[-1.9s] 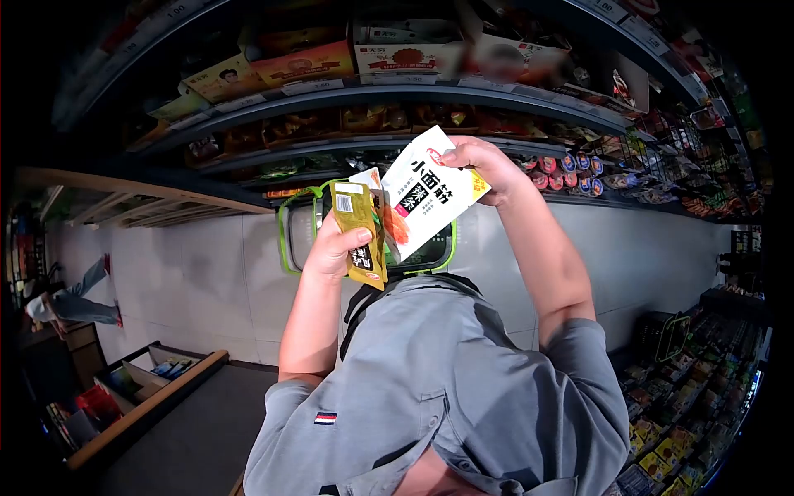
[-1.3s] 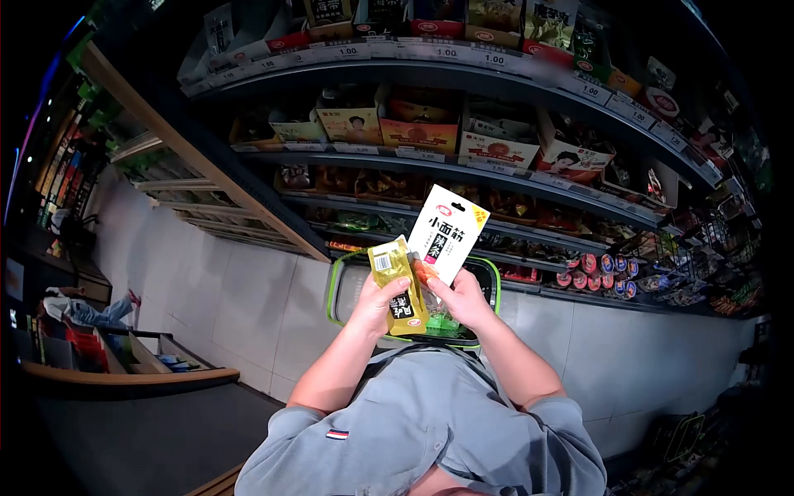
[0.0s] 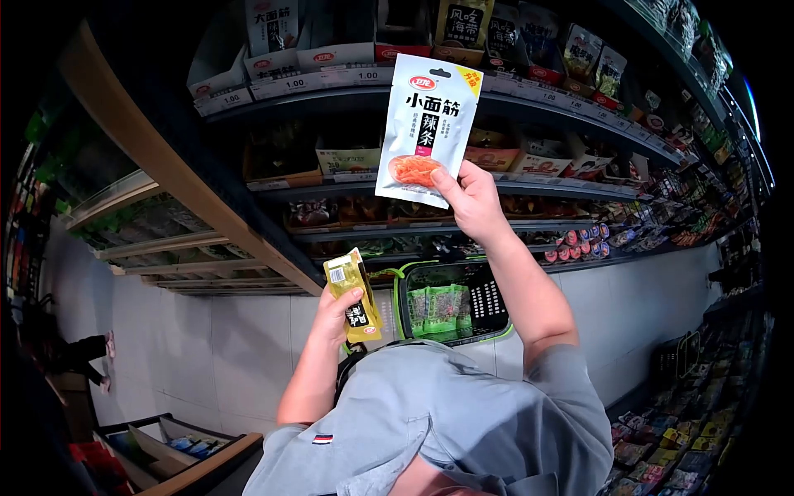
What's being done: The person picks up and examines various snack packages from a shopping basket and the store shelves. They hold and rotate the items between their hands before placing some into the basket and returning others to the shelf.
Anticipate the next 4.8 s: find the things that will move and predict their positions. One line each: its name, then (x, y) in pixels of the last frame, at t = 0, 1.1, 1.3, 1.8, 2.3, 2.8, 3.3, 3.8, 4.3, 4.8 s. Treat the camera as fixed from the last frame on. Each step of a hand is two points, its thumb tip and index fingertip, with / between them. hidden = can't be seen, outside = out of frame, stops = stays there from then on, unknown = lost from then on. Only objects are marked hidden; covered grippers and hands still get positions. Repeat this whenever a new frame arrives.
white spicy gluten strip packet: (428, 130) (361, 13) outside hidden hidden hidden hidden hidden hidden hidden
yellow kelp packet with black label: (352, 298) (284, 292) (280, 294) (268, 283) (330, 278) (391, 262) (409, 262) (406, 258) (409, 261) (421, 264)
white and yellow konjac snack packet: hidden hidden hidden hidden (323, 234) (369, 280) (377, 291) (380, 293) (386, 300) (397, 304)
left hand: (360, 291)/(358, 273) (288, 288)/(293, 271) (282, 290)/(288, 274) (269, 278)/(277, 261) (325, 265)/(330, 248) (357, 261)/(369, 258) (373, 259)/(389, 261) (397, 284)/(397, 271) (399, 285)/(399, 276) (408, 288)/(410, 277)
right hand: (437, 172)/(425, 167) (377, 31)/(380, 39) (372, 14)/(383, 22) (357, 22)/(372, 9) (338, 283)/(352, 279) (407, 260)/(407, 270) (436, 275)/(429, 268) (422, 271)/(433, 231) (421, 271)/(424, 242) (428, 270)/(429, 266)

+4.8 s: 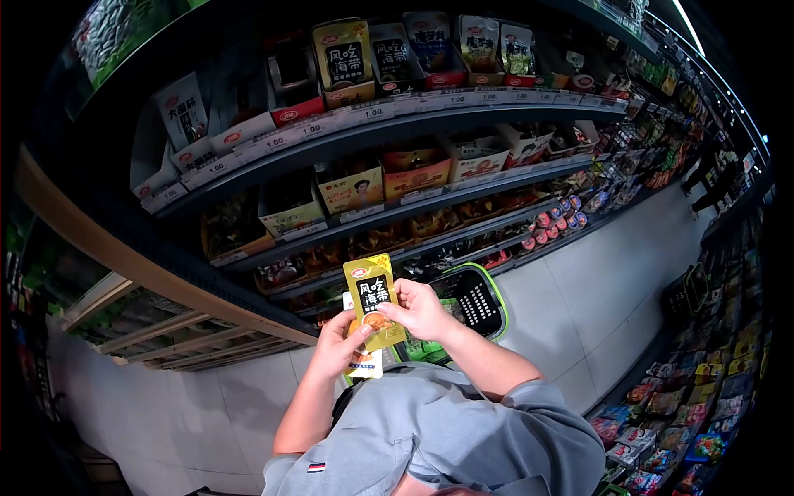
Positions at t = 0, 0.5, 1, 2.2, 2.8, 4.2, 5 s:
yellow kelp packet with black label: (375, 301) (390, 282) (395, 269) (348, 66) (344, 65) hidden hidden
white and yellow konjac snack packet: (362, 343) (364, 346) (363, 348) (347, 362) (344, 363) (348, 342) (362, 344)
small vacuum-packed orange snack: (354, 329) (361, 337) (361, 340) (343, 353) (341, 355) (355, 337) (366, 333)
left hand: (368, 327)/(369, 315) (364, 339)/(367, 323) (364, 344)/(364, 325) (348, 358)/(346, 339) (346, 358)/(344, 341) (366, 348)/(354, 327) (366, 337)/(372, 332)
right hand: (381, 306)/(382, 302) (396, 289)/(396, 285) (403, 273)/(402, 270) (374, 63)/(388, 60) (348, 61)/(365, 52) (361, 331)/(364, 319) (389, 350)/(369, 319)

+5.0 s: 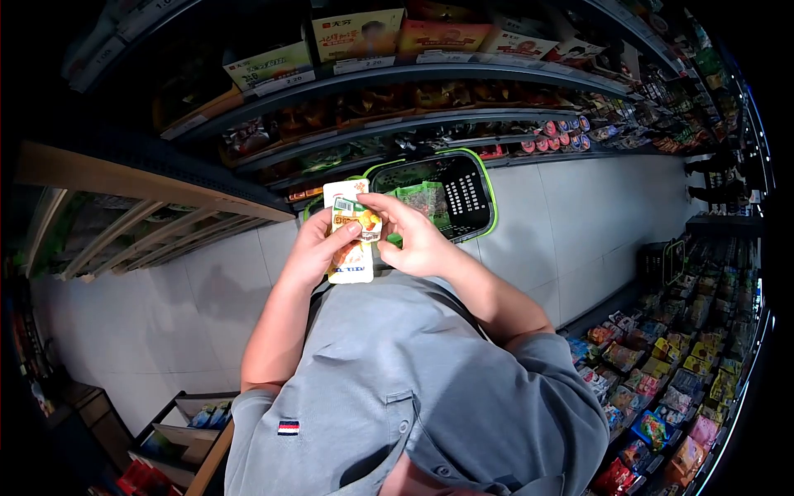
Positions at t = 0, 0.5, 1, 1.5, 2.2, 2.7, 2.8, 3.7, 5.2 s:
white and yellow konjac snack packet: (349, 232) (341, 234) (338, 236) (341, 229) (334, 208) (345, 193) (345, 193) (347, 196) (432, 181)
small vacuum-packed orange snack: (356, 218) (357, 214) (354, 213) (348, 216) (306, 236) (308, 229) (308, 230) (309, 228) (395, 204)
left hand: (356, 224)/(363, 217) (341, 221)/(354, 215) (329, 218)/(345, 212) (340, 231)/(346, 208) (327, 240)/(327, 219) (334, 228)/(327, 205) (340, 226)/(330, 204) (342, 223)/(334, 205) (424, 205)/(416, 185)
right hand: (385, 243)/(362, 200) (369, 227)/(362, 200) (373, 215)/(362, 199) (363, 226)/(368, 213) (359, 231)/(359, 219) (369, 217)/(369, 205) (368, 219)/(369, 207) (366, 225)/(369, 211) (457, 207)/(446, 198)

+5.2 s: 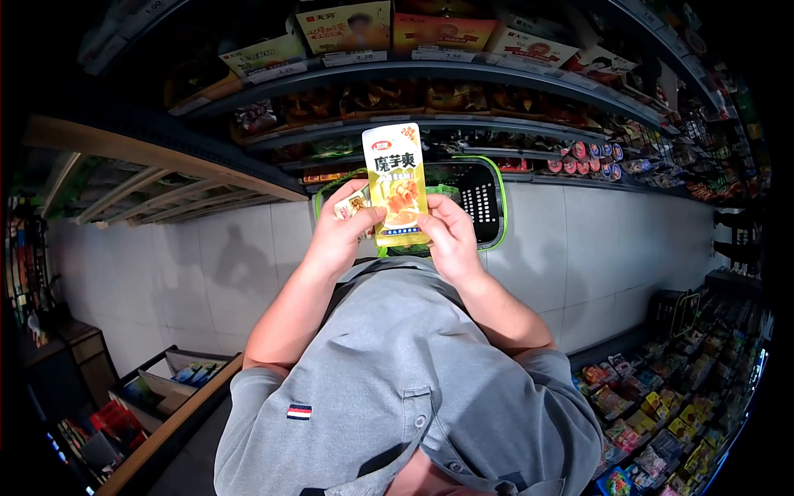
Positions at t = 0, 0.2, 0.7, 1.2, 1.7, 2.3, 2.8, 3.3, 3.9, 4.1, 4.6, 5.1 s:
white and yellow konjac snack packet: (397, 185) (407, 186) (389, 183) (385, 194) (372, 193) (374, 180) (439, 156) (472, 153) (466, 162) (470, 164) stops
small vacuum-packed orange snack: (352, 205) (363, 205) (350, 204) (344, 207) (332, 206) (328, 195) (389, 177) (424, 171) (421, 186) (422, 189) stops
left hand: (382, 210)/(379, 187) (392, 211)/(388, 191) (385, 210)/(381, 185) (376, 218)/(375, 195) (359, 217)/(360, 194) (356, 201)/(355, 182) (423, 182)/(419, 161) (455, 178)/(446, 159) (454, 198)/(446, 176) stops
right hand: (420, 217)/(410, 205) (429, 216)/(420, 206) (398, 217)/(398, 208) (388, 213)/(385, 207) (374, 211)/(372, 205) (373, 202)/(374, 190) (449, 181)/(440, 176) (482, 176)/(471, 171) (476, 186)/(467, 180) (478, 188)/(468, 181) (485, 184)/(477, 184) (486, 182)/(480, 181)

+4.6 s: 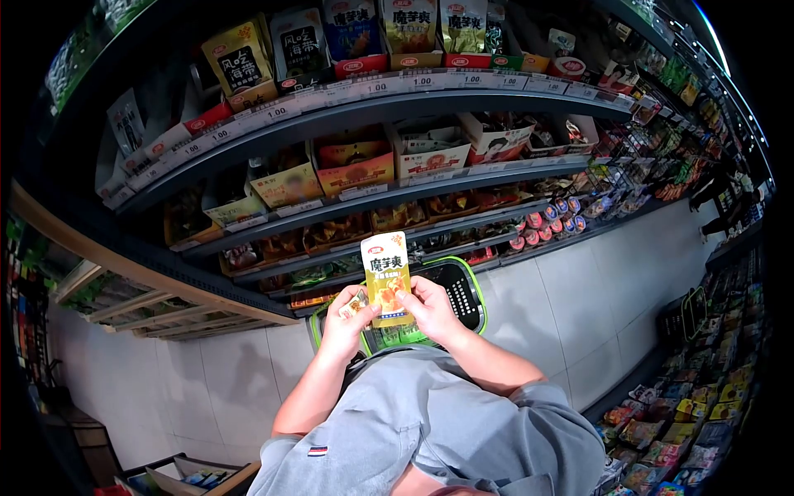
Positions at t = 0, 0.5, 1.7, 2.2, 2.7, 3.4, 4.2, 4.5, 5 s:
white and yellow konjac snack packet: (387, 279) (389, 276) (402, 269) (402, 267) (414, 245) (429, 233) (455, 244) (452, 245) (457, 230)
small vacuum-packed orange snack: (354, 305) (356, 305) (363, 302) (361, 301) (358, 304) (337, 226) (361, 54) (372, 5) outside
second white and yellow konjac snack packet: (411, 22) (411, 22) (411, 22) (411, 22) (411, 22) (411, 22) (411, 22) (411, 20) (401, 4)
left hand: (378, 307)/(372, 294) (380, 307)/(374, 295) (387, 304)/(380, 292) (386, 303)/(378, 290) (379, 306)/(374, 290) (367, 225)/(362, 203) (391, 18)/outside (400, 5)/outside outside
right hand: (400, 293)/(395, 294) (401, 291)/(398, 291) (417, 283)/(410, 281) (418, 283)/(409, 280) (428, 263)/(420, 259) (442, 252)/(434, 248) (469, 259)/(462, 256) (464, 260)/(458, 257) unknown

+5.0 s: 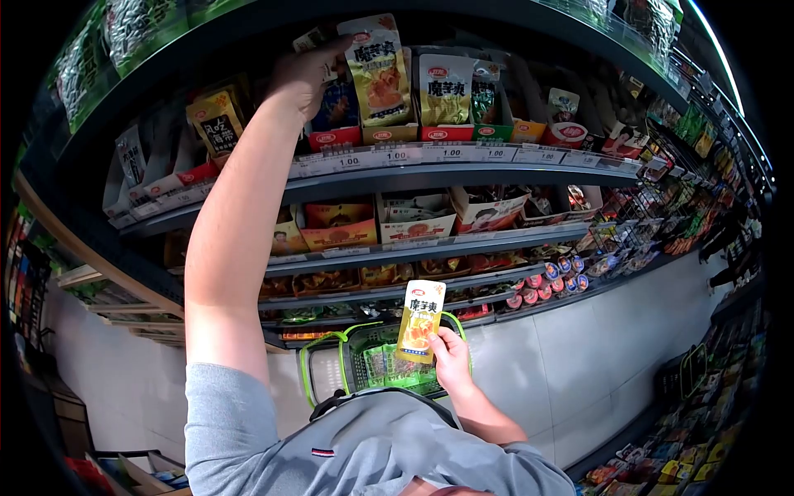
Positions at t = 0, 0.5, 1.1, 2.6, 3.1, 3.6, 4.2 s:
white and yellow konjac snack packet: (428, 304) (433, 290) (408, 54) (353, 355) (348, 356) (348, 360) (349, 366)
small vacuum-packed orange snack: (310, 42) (317, 40) (261, 155) (306, 354) (305, 354) (306, 358) (304, 361)
left hand: (354, 42)/(343, 33) (360, 42)/(350, 36) (304, 161)/(298, 137) (328, 356)/(323, 339) (327, 357)/(322, 343) (328, 361)/(323, 347) (326, 365)/(322, 350)

